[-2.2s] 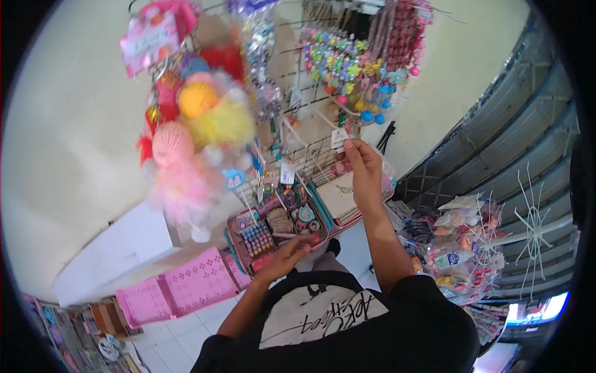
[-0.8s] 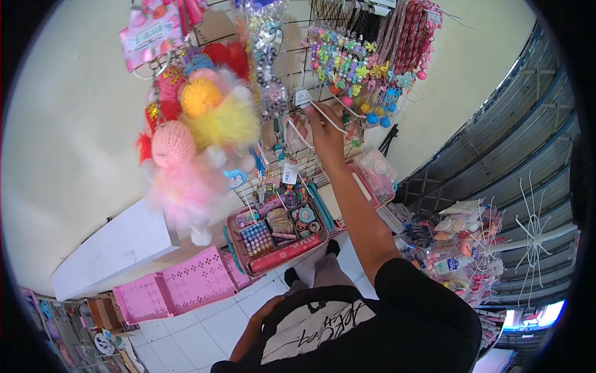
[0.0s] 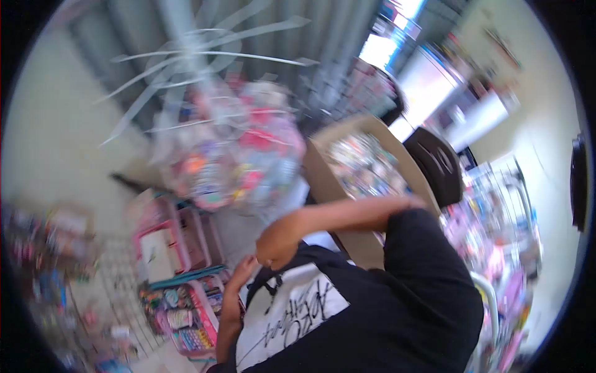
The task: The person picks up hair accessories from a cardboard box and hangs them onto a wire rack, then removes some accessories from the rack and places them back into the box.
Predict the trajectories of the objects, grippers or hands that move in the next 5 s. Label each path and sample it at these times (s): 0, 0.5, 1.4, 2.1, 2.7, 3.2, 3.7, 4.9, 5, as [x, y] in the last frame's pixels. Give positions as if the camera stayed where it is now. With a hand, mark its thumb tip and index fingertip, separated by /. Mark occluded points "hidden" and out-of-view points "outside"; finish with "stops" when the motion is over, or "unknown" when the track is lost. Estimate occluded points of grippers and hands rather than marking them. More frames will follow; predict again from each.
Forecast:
small dark charm keychain with white tag: hidden hidden [380, 191] [326, 208] [256, 270] [196, 310] [169, 321] [142, 330] [134, 334]
green charm keychain with white tag: hidden hidden hidden hidden [412, 172] [194, 271] [73, 273] [77, 291] [77, 291]
left hand: [259, 260]/[261, 256] [352, 211]/[359, 194] [381, 199]/[377, 200] [326, 207]/[326, 215] [257, 274]/[257, 277] [198, 314]/[201, 312] [170, 322]/[175, 322] [145, 333]/[146, 330] [136, 335]/[137, 332]
right hand: [277, 269]/[277, 262] [405, 199]/[407, 197] [392, 198]/[388, 199] [405, 208]/[406, 207] [411, 171]/[415, 171] [193, 271]/[188, 270] [69, 270]/[67, 265] [95, 303]/[89, 296] [122, 323]/[119, 319]

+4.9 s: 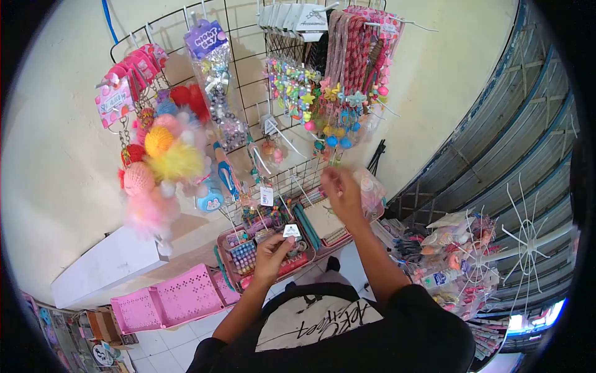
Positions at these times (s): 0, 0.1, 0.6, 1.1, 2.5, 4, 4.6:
small dark charm keychain with white tag: [292, 235] [288, 228] [292, 213] [309, 169] hidden hidden hidden
left hand: [291, 240]/[293, 240] [291, 234]/[292, 232] [288, 231]/[279, 220] [277, 295]/[281, 297] [363, 317]/[360, 313] outside outside
right hand: [323, 181]/[326, 170] [307, 219]/[305, 211] [300, 207]/[298, 207] [316, 163]/[312, 169] [385, 327]/[384, 323] outside outside

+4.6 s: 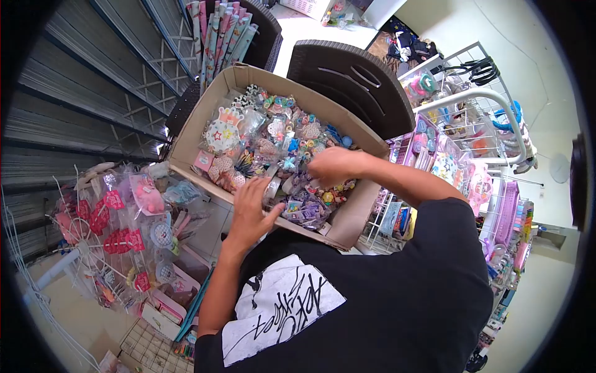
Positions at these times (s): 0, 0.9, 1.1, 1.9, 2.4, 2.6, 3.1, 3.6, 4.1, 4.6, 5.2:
orange charm keychain with white tag: hidden [246, 218] [237, 233] [206, 351] [219, 372] outside [191, 367] outside outside outside outside
brown charm keychain with white tag: hidden hidden hidden [192, 318] [163, 369] outside outside outside hidden hidden hidden
left hand: [277, 204]/[269, 180] [251, 221]/[256, 219] [242, 238]/[247, 235] [204, 355]/[209, 346] outside/[217, 370] outside/[217, 372] [193, 370]/[191, 366] outside/[196, 372] outside outside outside
right hand: [322, 183]/[326, 176] [335, 174]/[321, 160] [337, 174]/[324, 162] [195, 317]/[189, 313] [165, 371]/[162, 369] outside outside outside outside outside outside

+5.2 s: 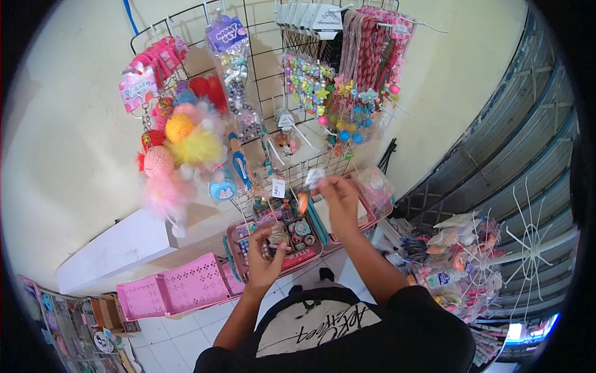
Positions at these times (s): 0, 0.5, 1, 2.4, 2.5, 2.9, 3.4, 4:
orange charm keychain with white tag: [310, 187] [313, 166] [285, 136] stops
blue charm keychain with white tag: hidden hidden hidden hidden hidden hidden outside [440, 367]
left hand: [282, 242]/[269, 230] [272, 307]/[273, 307] [273, 321]/[272, 319] [420, 365]/[436, 367] [420, 365]/[436, 367] [419, 364]/[436, 366] [419, 365]/[436, 368] [442, 368]/[439, 369]
right hand: [318, 185]/[315, 186] [319, 157]/[316, 162] [297, 152]/[301, 146] outside outside outside outside outside

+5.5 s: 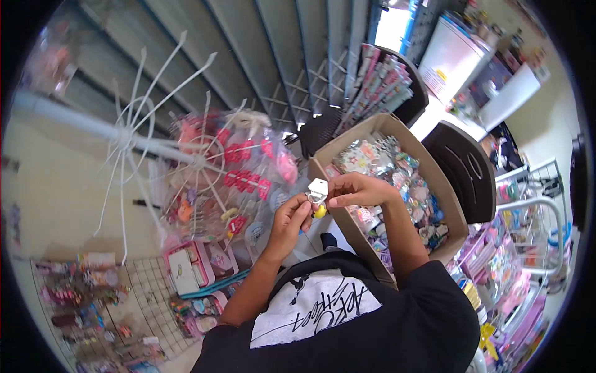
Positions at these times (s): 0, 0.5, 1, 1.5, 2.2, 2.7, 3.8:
blue charm keychain with white tag: [311, 201] [226, 287] [199, 339] [194, 338] [183, 339] [151, 339] [117, 337]
yellow charm keychain with white tag: [319, 195] [225, 279] [136, 303] [113, 301] [115, 304] stops
left hand: [307, 204]/[315, 208] [228, 288]/[236, 284] [201, 346]/[192, 340] [197, 343]/[191, 338] [183, 341]/[186, 339] [147, 349]/[143, 346] [297, 337]/[296, 335]
right hand: [332, 205]/[330, 203] [219, 283]/[219, 281] [129, 305]/[126, 300] [107, 303]/[105, 300] [117, 315]/[116, 310] [144, 342]/[144, 340] [132, 336]/[130, 332]

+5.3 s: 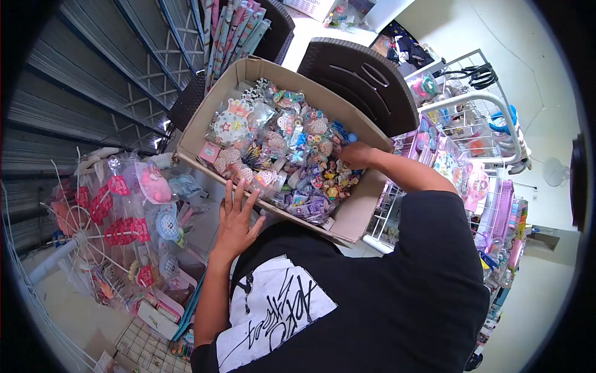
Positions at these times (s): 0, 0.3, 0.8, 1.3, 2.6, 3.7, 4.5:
small figure keychain with white tag: hidden [320, 145] [251, 176] [242, 190] outside outside outside
small charm keychain with white tag: hidden hidden hidden hidden [195, 372] outside hidden
left hand: [262, 219]/[258, 191] [261, 213]/[255, 189] [243, 174]/[255, 174] [236, 187]/[244, 191] outside/[196, 369] outside outside
right hand: [348, 166]/[340, 156] [327, 152]/[328, 147] [286, 187]/[280, 176] [327, 164]/[323, 148] [192, 372]/[191, 370] outside outside

